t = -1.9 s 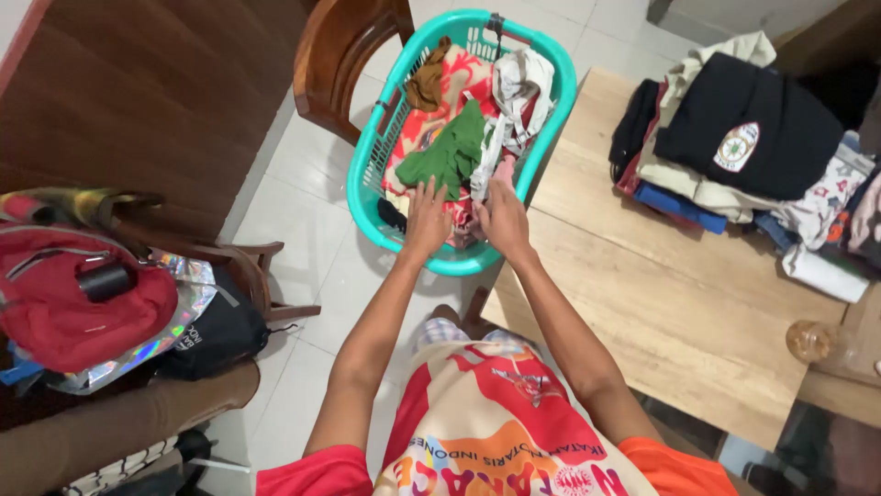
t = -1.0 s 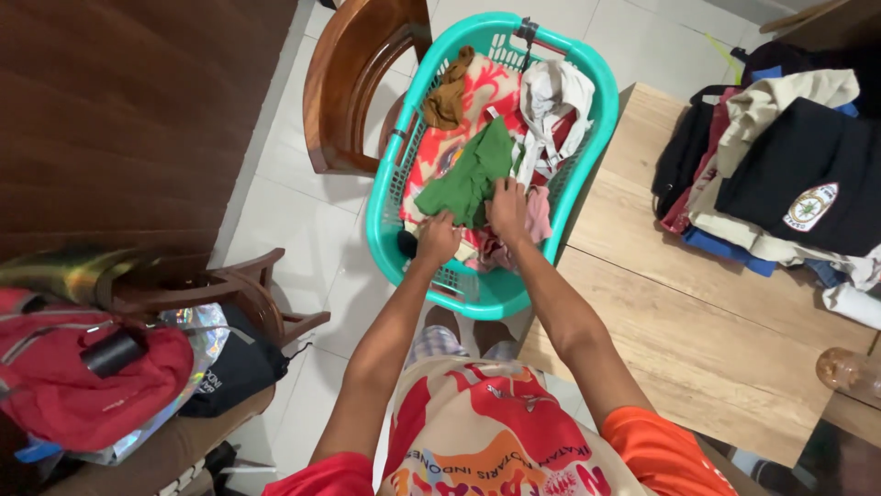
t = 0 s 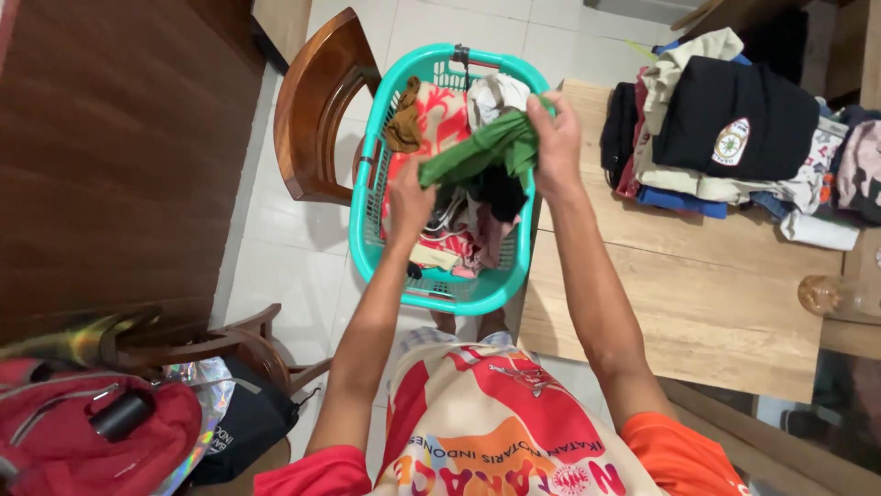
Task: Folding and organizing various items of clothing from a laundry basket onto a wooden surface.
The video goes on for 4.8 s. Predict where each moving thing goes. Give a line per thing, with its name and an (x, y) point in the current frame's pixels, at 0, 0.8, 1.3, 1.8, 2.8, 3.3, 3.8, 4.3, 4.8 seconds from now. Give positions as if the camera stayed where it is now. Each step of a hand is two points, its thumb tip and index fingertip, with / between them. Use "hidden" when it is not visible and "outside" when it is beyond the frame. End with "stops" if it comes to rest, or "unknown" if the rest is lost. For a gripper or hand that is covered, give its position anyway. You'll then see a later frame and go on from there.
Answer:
green t-shirt: (489, 146) (603, 168) (748, 241) (681, 255) (629, 272) (630, 278) (648, 292) stops
left hand: (435, 180)/(427, 160) (475, 154)/(476, 137) (669, 236)/(665, 222) (709, 157)/(720, 140) (599, 327)/(613, 296) (577, 373)/(594, 349) (606, 374)/(608, 367) (623, 377)/(625, 370) (617, 392)/(614, 381)
right hand: (531, 102)/(535, 100) (844, 129)/(849, 136) outside outside (633, 314)/(659, 295) (621, 354)/(649, 333) (626, 402)/(640, 383) (635, 378)/(637, 374) (632, 401)/(641, 401)

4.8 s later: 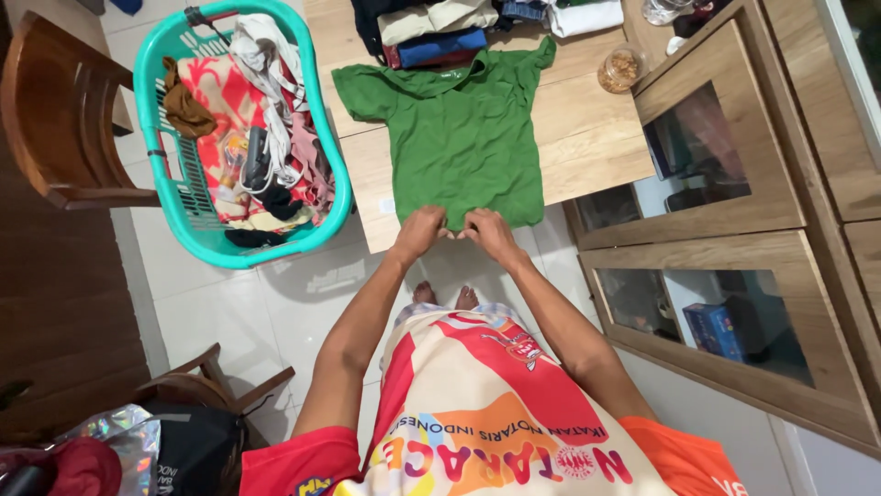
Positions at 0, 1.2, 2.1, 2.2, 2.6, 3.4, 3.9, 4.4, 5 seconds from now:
green t-shirt: (461, 138) (454, 112) (430, 97) (437, 110) (435, 97) (428, 92) (419, 78) (441, 129) (439, 130)
left hand: (450, 233)/(439, 224) (457, 182)/(451, 174) (421, 122)/(416, 137) (405, 97)/(397, 110) (414, 121)/(408, 123) (414, 132)/(407, 136) (447, 128)/(439, 118) (370, 122)/(373, 119) (324, 163)/(324, 163)
right hand: (462, 233)/(469, 228) (426, 179)/(424, 167) (376, 109)/(364, 101) (381, 108)/(368, 102) (416, 87)/(398, 79) (411, 109)/(397, 103) (432, 131)/(420, 125) (411, 141)/(406, 135) (555, 80)/(558, 64)

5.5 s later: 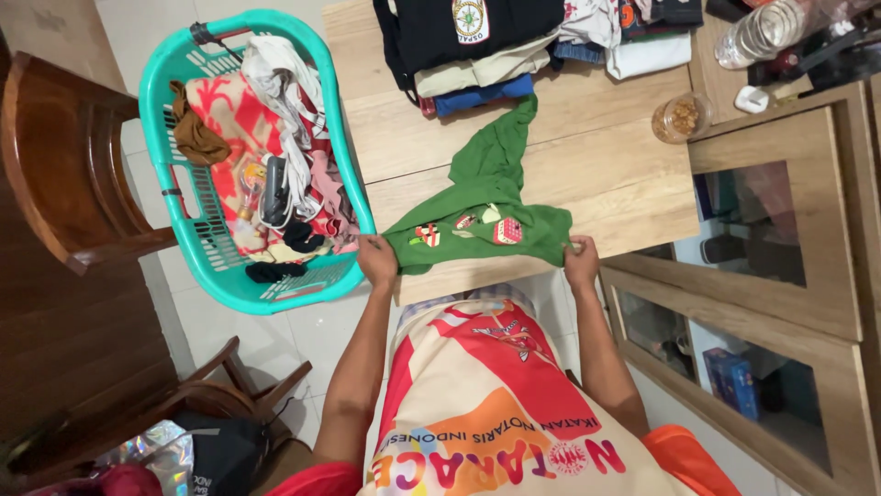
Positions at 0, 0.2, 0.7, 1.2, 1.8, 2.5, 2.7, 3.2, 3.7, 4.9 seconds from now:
green t-shirt: (485, 214) (485, 215) (493, 216) (491, 202) (554, 223) (550, 198) (549, 197) (512, 189) (489, 195) (490, 175)
left hand: (378, 235)/(375, 238) (395, 226)/(384, 216) (466, 199)/(467, 186) (507, 232)/(497, 216) (579, 307)/(572, 300) (565, 286)/(558, 283) (567, 283)/(554, 252) (481, 155)/(476, 150) (344, 163)/(360, 176) (383, 189)/(380, 199)
right hand: (563, 243)/(570, 237) (569, 239)/(586, 226) (486, 245)/(486, 231) (492, 225)/(486, 212) (513, 171)/(510, 154) (496, 100)/(499, 85) (502, 91)/(494, 76) (484, 174)/(477, 151) (621, 104)/(609, 121) (564, 160)/(572, 146)

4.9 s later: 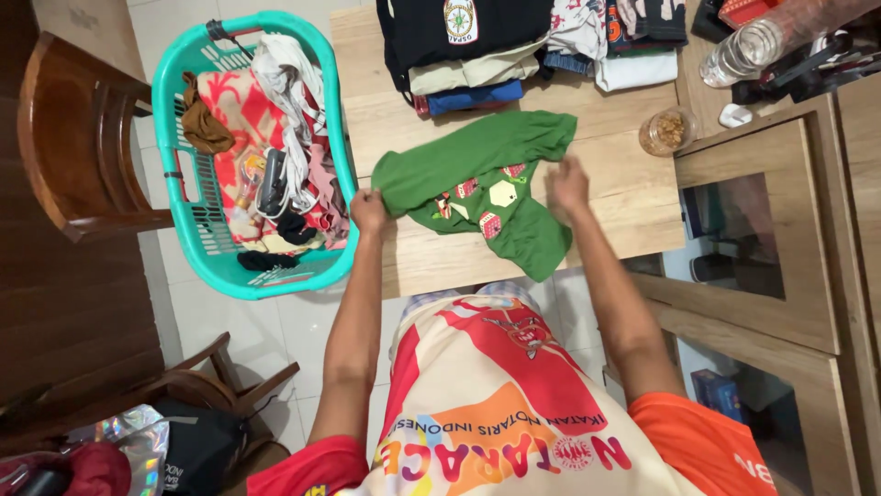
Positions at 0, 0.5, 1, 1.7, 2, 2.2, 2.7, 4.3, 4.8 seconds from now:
green t-shirt: (482, 179) (483, 181) (479, 194) (477, 177) (495, 164) (504, 168) (515, 161) (543, 144) (559, 168)
left hand: (377, 186)/(374, 196) (391, 186)/(375, 164) (398, 193)/(398, 175) (296, 99)/(287, 86) (277, 79)/(275, 82) (310, 101)/(307, 100) (337, 93)/(339, 91) (329, 70)/(334, 83) (338, 112)/(340, 100)
right hand: (552, 167)/(561, 155) (424, 239)/(436, 204) (436, 226)/(441, 209) (660, 160)/(666, 134) (703, 158)/(721, 125) (742, 117)/(749, 96) (724, 118)/(729, 89) unknown

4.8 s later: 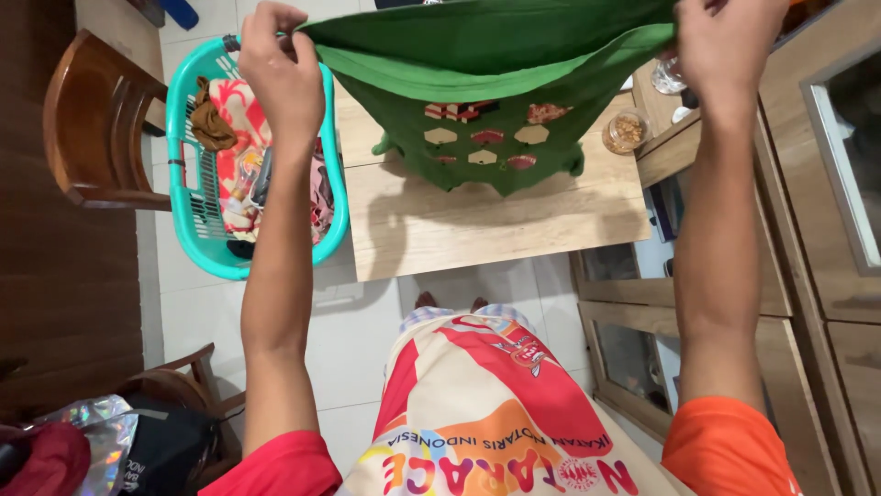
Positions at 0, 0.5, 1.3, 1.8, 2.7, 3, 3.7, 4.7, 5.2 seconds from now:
green t-shirt: (482, 99) (474, 61) (444, 180) (439, 184) (457, 220) (457, 220) (457, 220) (455, 167) (466, 151)
left hand: (297, 31)/(297, 17) outside (375, 275)/(374, 269) (375, 295)/(375, 287) (403, 341)/(402, 342) (415, 313)/(408, 315) (446, 232)/(444, 228) (511, 119)/(525, 120) (526, 111)/(534, 111)
right hand: outside/(704, 5) outside (536, 263)/(538, 260) (524, 283)/(526, 274) (510, 324)/(512, 317) (494, 305)/(496, 305) (514, 279)/(521, 276) (505, 148)/(520, 132) (513, 158)/(527, 156)

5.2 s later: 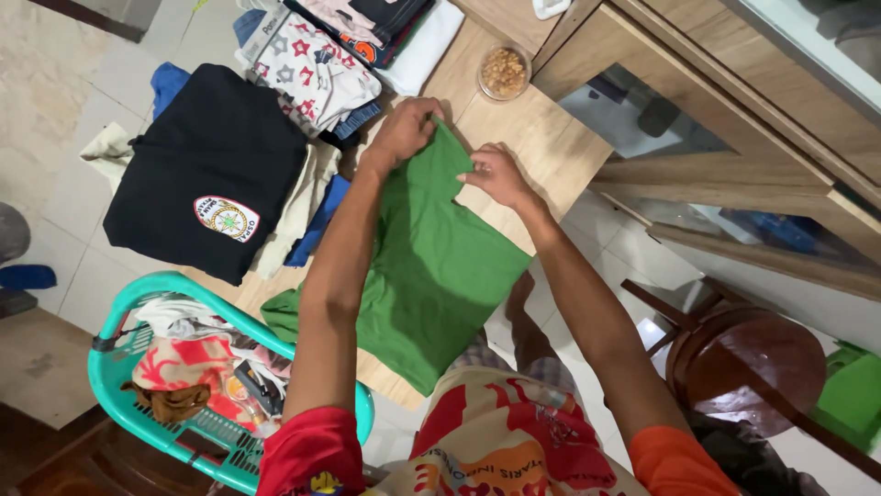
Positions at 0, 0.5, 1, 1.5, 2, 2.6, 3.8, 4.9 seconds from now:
green t-shirt: (427, 255) (431, 260) (439, 271) (409, 285) (409, 285) (393, 295) (372, 341) (364, 324)
left hand: (430, 126)/(438, 118) (428, 118)/(441, 98) (463, 185)/(461, 148) (445, 213)/(436, 183) (366, 302)/(341, 300) (322, 314)/(297, 308) (326, 332)/(317, 340) (326, 334)/(313, 343)
right hand: (461, 179)/(472, 164) (485, 178)/(496, 159) (461, 228)/(469, 182) (459, 231)/(461, 187) (397, 246)/(375, 221) (310, 274)/(285, 270) (299, 291)/(292, 301) (267, 292)/(247, 305)

